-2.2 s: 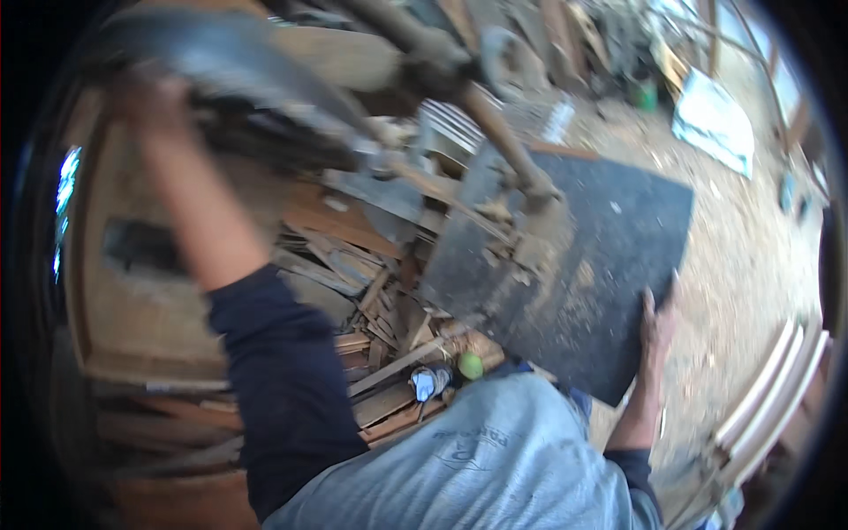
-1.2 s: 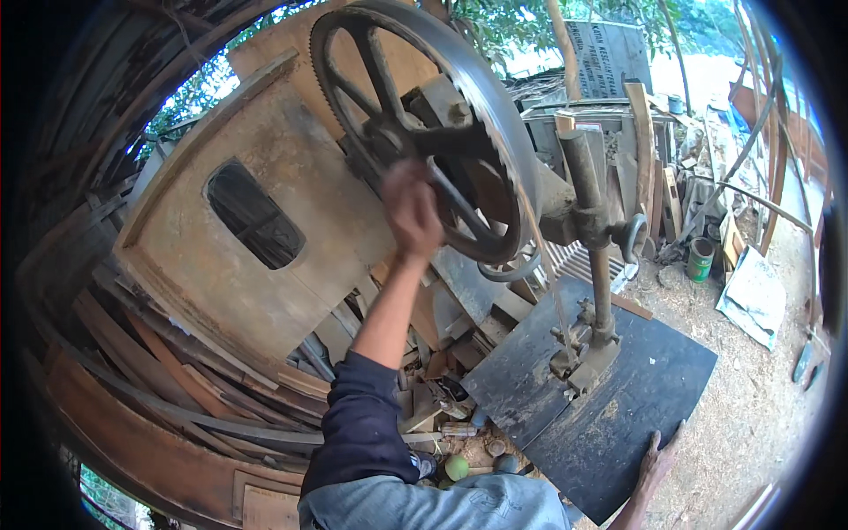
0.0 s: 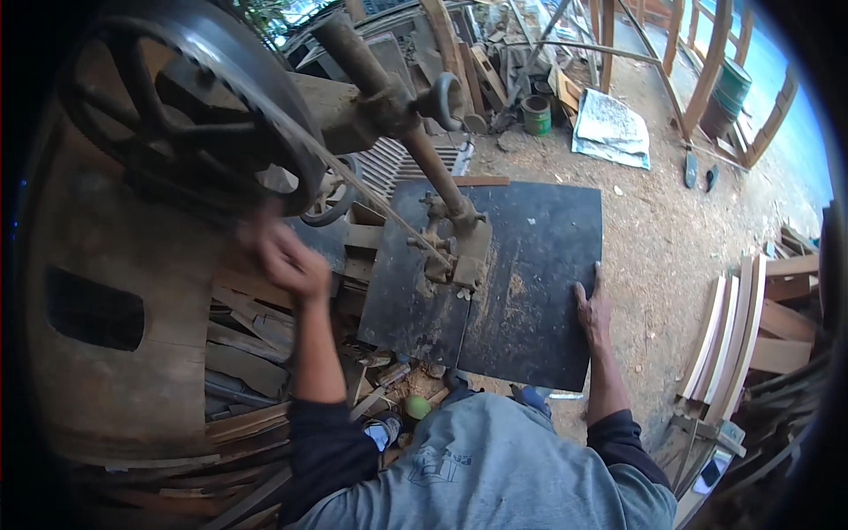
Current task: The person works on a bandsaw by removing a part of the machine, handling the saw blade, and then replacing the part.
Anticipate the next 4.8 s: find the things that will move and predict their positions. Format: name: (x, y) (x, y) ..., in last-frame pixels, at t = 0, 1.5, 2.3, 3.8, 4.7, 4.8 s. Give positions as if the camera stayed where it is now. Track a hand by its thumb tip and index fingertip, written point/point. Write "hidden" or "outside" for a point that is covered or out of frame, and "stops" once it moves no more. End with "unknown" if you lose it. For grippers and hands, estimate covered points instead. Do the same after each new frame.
left hand: (285, 212)/(276, 189) (429, 188)/(432, 188) (432, 187)/(435, 192) (430, 197)/(430, 196) (431, 187)/(438, 179) (429, 187)/(436, 181)

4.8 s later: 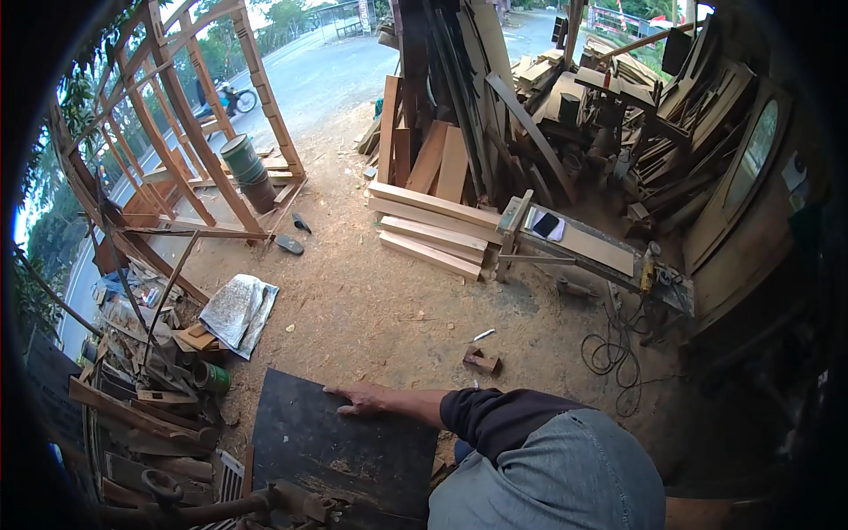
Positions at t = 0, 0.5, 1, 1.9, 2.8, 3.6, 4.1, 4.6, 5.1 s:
left hand: (243, 516)/(238, 508) (247, 522)/(242, 516) (257, 522)/(253, 518) (263, 520)/(254, 513) outside/(254, 525) unknown
right hand: (341, 412)/(327, 390) (338, 410)/(324, 388) (269, 507)/(249, 511) (266, 518)/(255, 510) (269, 509)/(252, 508) (345, 460)/(317, 441) outside outside outside

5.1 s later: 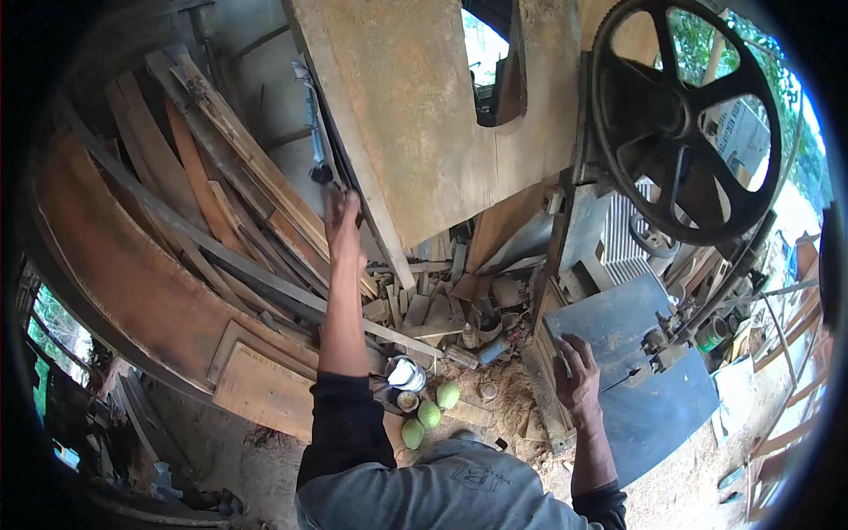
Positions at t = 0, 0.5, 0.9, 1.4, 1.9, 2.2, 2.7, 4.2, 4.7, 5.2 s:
blue bandsaw wheel cover door: (437, 113) (485, 123) (659, 179) (678, 152) (680, 149) (683, 139) (696, 146) (717, 169) (734, 208) (654, 221)
left hand: (354, 194)/(337, 184) (513, 303)/(488, 258) (669, 325)/(672, 285) (743, 314)/(754, 277) (748, 310)/(759, 275) (738, 304)/(748, 269) (745, 306)/(757, 270) (738, 293)/(749, 264) (739, 298)/(745, 270) (591, 369)/(598, 350)
right hand: (561, 361)/(562, 341) (631, 354)/(658, 321) (735, 324)/(753, 319) (741, 303)/(740, 300) (745, 303)/(738, 298) (739, 313)/(740, 307) (756, 295)/(757, 288) (748, 290)/(754, 292) (736, 309)/(745, 304) (604, 435)/(619, 426)

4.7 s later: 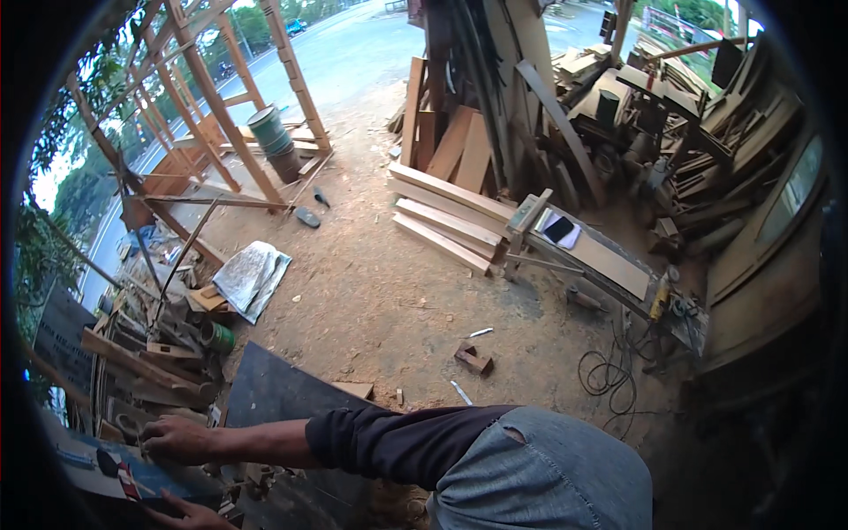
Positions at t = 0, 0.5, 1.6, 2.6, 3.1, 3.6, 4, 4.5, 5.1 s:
blue bandsaw wheel cover door: (106, 484) (136, 520) stops
left hand: (156, 491)/(136, 503) outside outside outside outside outside outside outside outside
right hand: (162, 456)/(152, 450) (353, 472)/(336, 474) (384, 392)/(383, 372) (381, 396)/(379, 377) (381, 393)/(380, 375) (387, 389)/(386, 370) (384, 394)/(384, 376) (380, 408)/(379, 391) (381, 428)/(379, 424)

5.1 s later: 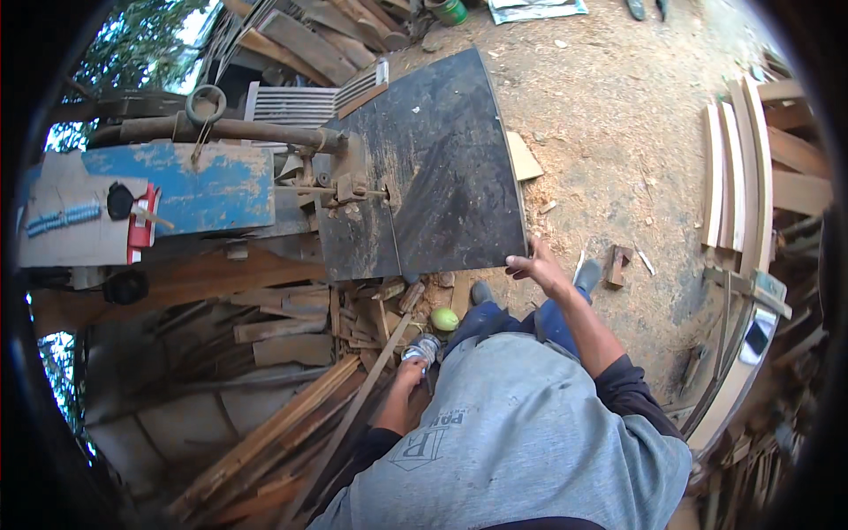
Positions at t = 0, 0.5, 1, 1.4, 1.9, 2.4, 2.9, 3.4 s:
left hand: (427, 360)/(427, 360) (339, 308)/(346, 316) (293, 157)/(302, 160) (291, 143)/(303, 144) (293, 145)/(304, 144) (307, 157)/(313, 151) stops
right hand: (510, 259)/(514, 247) (528, 258)/(526, 249) (615, 312)/(616, 309) (587, 347)/(589, 344) (604, 335)/(606, 329) (598, 343)/(601, 336) stops

